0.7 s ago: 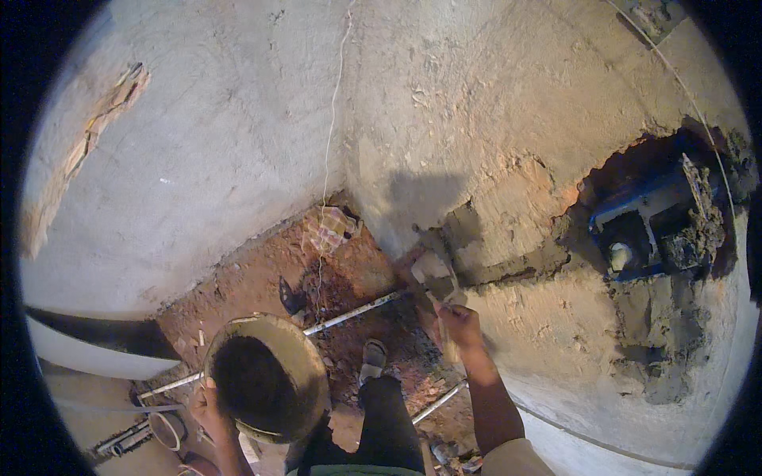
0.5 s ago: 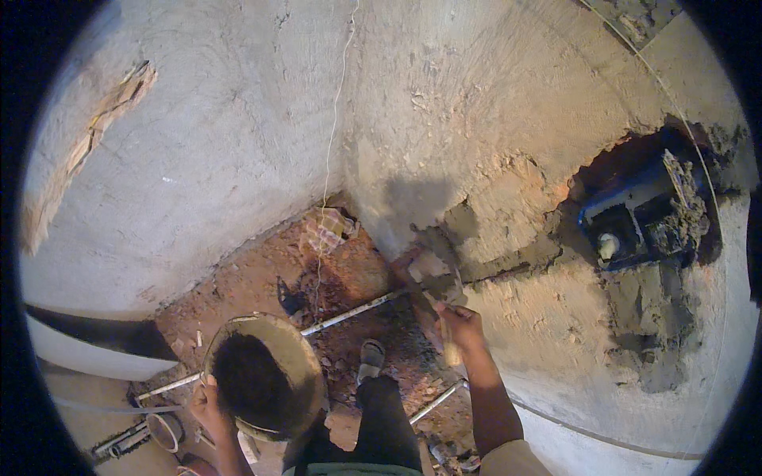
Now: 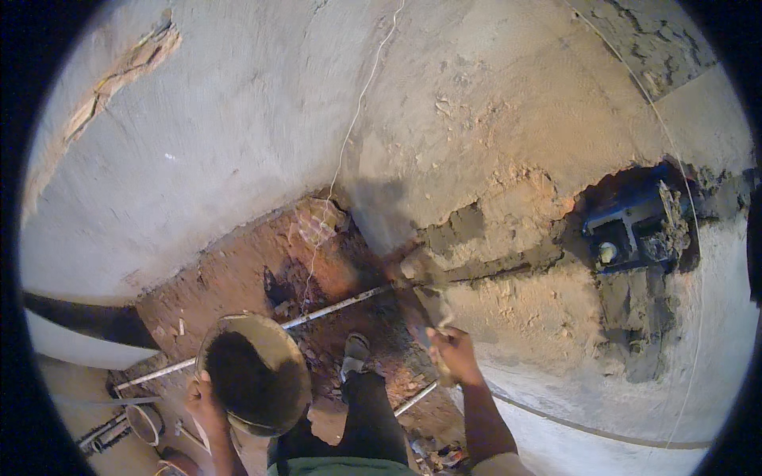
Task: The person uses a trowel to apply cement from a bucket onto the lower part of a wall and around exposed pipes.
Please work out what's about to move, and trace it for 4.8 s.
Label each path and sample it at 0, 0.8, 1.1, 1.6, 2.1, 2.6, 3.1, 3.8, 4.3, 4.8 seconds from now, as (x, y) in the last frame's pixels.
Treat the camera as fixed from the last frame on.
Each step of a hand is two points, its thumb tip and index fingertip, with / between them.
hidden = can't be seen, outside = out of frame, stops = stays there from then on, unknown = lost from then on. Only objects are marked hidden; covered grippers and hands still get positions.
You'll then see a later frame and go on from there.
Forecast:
round yellowish cement bucket: (254, 375) (245, 379) (251, 383) (258, 399) (204, 446) (231, 400) (256, 384) (240, 391) (234, 406) (221, 430)
trowel with wooden handle: (438, 319) (459, 288) (483, 306) (337, 450) (265, 402) (266, 445) (495, 349) (469, 351) (437, 351) (355, 347)
left hand: (202, 375)/(205, 399) (197, 382)/(203, 406) (200, 384)/(203, 409) (191, 374)/(190, 396) (157, 423)/(153, 437) (179, 385)/(181, 407) (206, 375)/(209, 397) (192, 390)/(200, 416) (202, 417)/(208, 429) (225, 460)/(226, 461)
right hand: (430, 329)/(433, 336) (460, 289)/(459, 303) (478, 312)/(475, 326) (328, 460)/(347, 440) (269, 432)/(288, 422) (279, 465)/(290, 458) (490, 380)/(494, 377) (465, 377)/(477, 377) (435, 372)/(446, 363) (363, 359)/(369, 355)

